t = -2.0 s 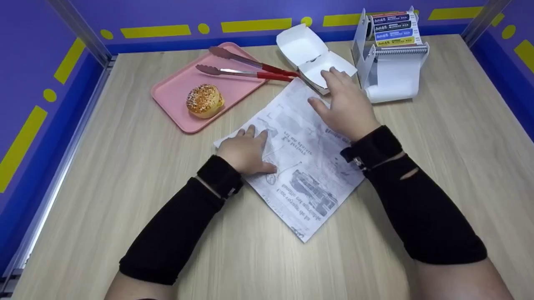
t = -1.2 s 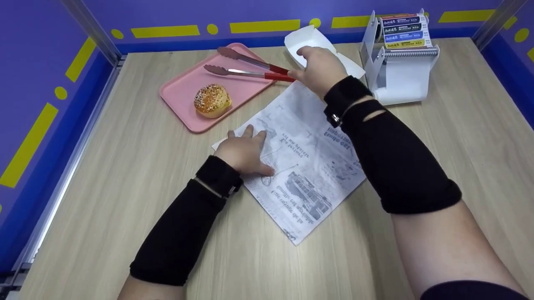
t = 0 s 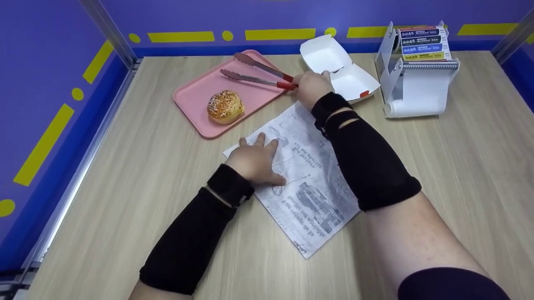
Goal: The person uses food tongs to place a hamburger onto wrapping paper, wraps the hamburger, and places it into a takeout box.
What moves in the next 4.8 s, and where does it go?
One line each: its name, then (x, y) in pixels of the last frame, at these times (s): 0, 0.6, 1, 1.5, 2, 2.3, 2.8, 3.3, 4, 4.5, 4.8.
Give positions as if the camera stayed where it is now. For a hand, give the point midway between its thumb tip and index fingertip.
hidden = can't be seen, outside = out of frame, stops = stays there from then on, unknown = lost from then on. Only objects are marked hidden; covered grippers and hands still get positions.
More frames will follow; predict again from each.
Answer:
red-handled metal tongs: (272, 77) (276, 64) (284, 55) (283, 90) (278, 117) (277, 120) (271, 117) (263, 123) (267, 120) (289, 113) (317, 117)
sesame-bun hamburger: (225, 107) (225, 107) (225, 107) (225, 107) (225, 107) (225, 107) (225, 107) (225, 107) (225, 103) (244, 93) (271, 95)
right hand: (295, 94) (302, 78) (315, 75) (320, 111) (313, 137) (310, 141) (305, 138) (293, 141) (294, 137) (317, 133) (346, 138)

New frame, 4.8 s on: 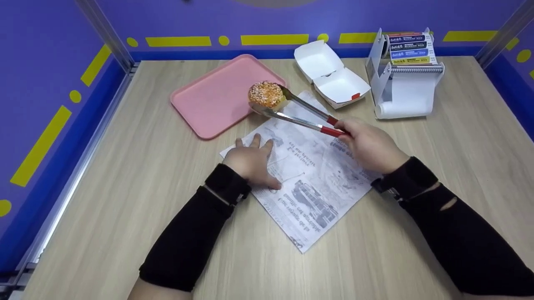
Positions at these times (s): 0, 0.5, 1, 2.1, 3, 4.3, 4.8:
red-handled metal tongs: (310, 118) (342, 129) (353, 136) (365, 146) (365, 144) (355, 113) (323, 111)
sesame-bun hamburger: (266, 97) (294, 113) (301, 124) (309, 139) stops
right hand: (339, 138) (374, 142) (388, 143) (401, 152) (403, 143) (393, 123) (349, 140)

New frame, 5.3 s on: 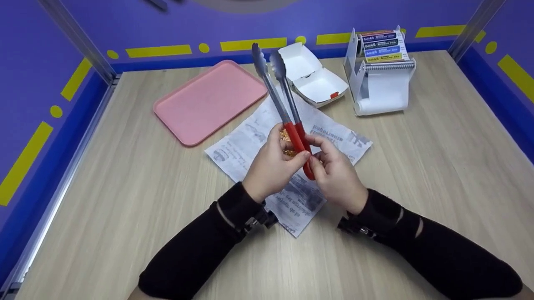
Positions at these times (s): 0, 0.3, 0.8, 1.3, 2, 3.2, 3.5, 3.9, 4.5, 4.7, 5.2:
red-handled metal tongs: (289, 115) (280, 113) (217, 89) (200, 102) (204, 112) stops
sesame-bun hamburger: (286, 142) (286, 142) (286, 142) (286, 142) (286, 142) (286, 142) (286, 142) (286, 142) (289, 145) (291, 149) (292, 152)
newsprint-patterned wrapping paper: (292, 181) (292, 181) (292, 181) (292, 181) (292, 181) (292, 181) (292, 181) (288, 160) (289, 165) (291, 170) (294, 175)
left hand: (299, 141) (282, 134) (223, 110) (201, 124) (203, 133) (210, 126) (254, 142) (263, 158) (266, 165) (267, 169) (266, 176)
right hand: (308, 151) (302, 153) (328, 154) (335, 163) (337, 163) unknown

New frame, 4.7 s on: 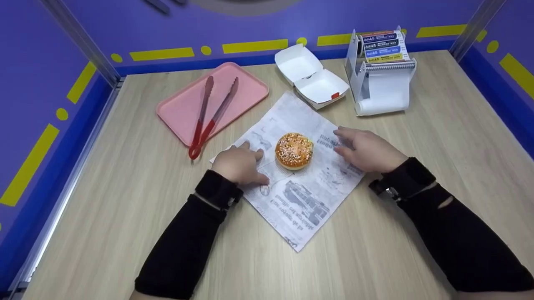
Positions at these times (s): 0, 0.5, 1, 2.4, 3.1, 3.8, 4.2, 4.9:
newsprint-patterned wrapping paper: (294, 171) (296, 175) (296, 174) (295, 169) (295, 171) (296, 172) (301, 178) (304, 175)
left hand: (270, 170) (269, 177) (270, 173) (272, 168) (271, 167) (273, 140) (306, 153) (309, 165)
right hand: (337, 143) (322, 120) (311, 114) (310, 119) (306, 140) (315, 151) (317, 153) (334, 138)

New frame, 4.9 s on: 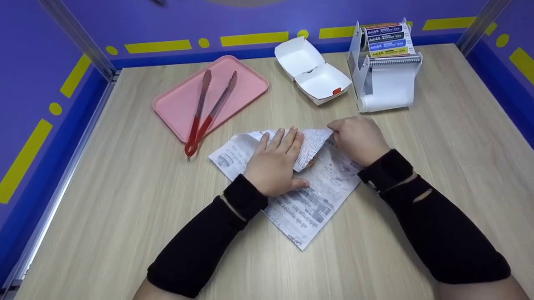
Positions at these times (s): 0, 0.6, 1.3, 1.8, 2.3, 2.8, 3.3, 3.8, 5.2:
newsprint-patterned wrapping paper: (304, 173) (305, 173) (306, 172) (304, 173) (301, 174) (298, 168) (292, 161) stops
left hand: (309, 163) (314, 168) (316, 171) (315, 172) (308, 160) (303, 153) (296, 147) stops
right hand: (334, 135) (344, 134) (353, 132) (313, 144) (311, 152) (320, 149) (313, 189) (308, 195) (306, 168)

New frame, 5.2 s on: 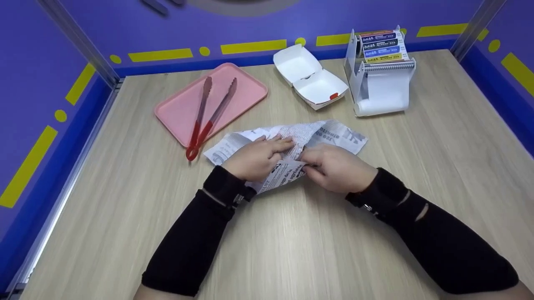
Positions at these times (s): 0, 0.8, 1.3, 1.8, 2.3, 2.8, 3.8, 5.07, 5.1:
newsprint-patterned wrapping paper: (289, 163) (293, 149) (293, 147) (292, 147) (291, 146) (290, 146) (283, 151) (292, 153) (293, 153)
left hand: (292, 150) (292, 160) (287, 148) (291, 137) (278, 144) (277, 141) (267, 156) (294, 154) (296, 154)
right hand: (304, 170) (313, 143) (307, 132) (307, 135) (308, 133) (303, 133) (288, 153) stops

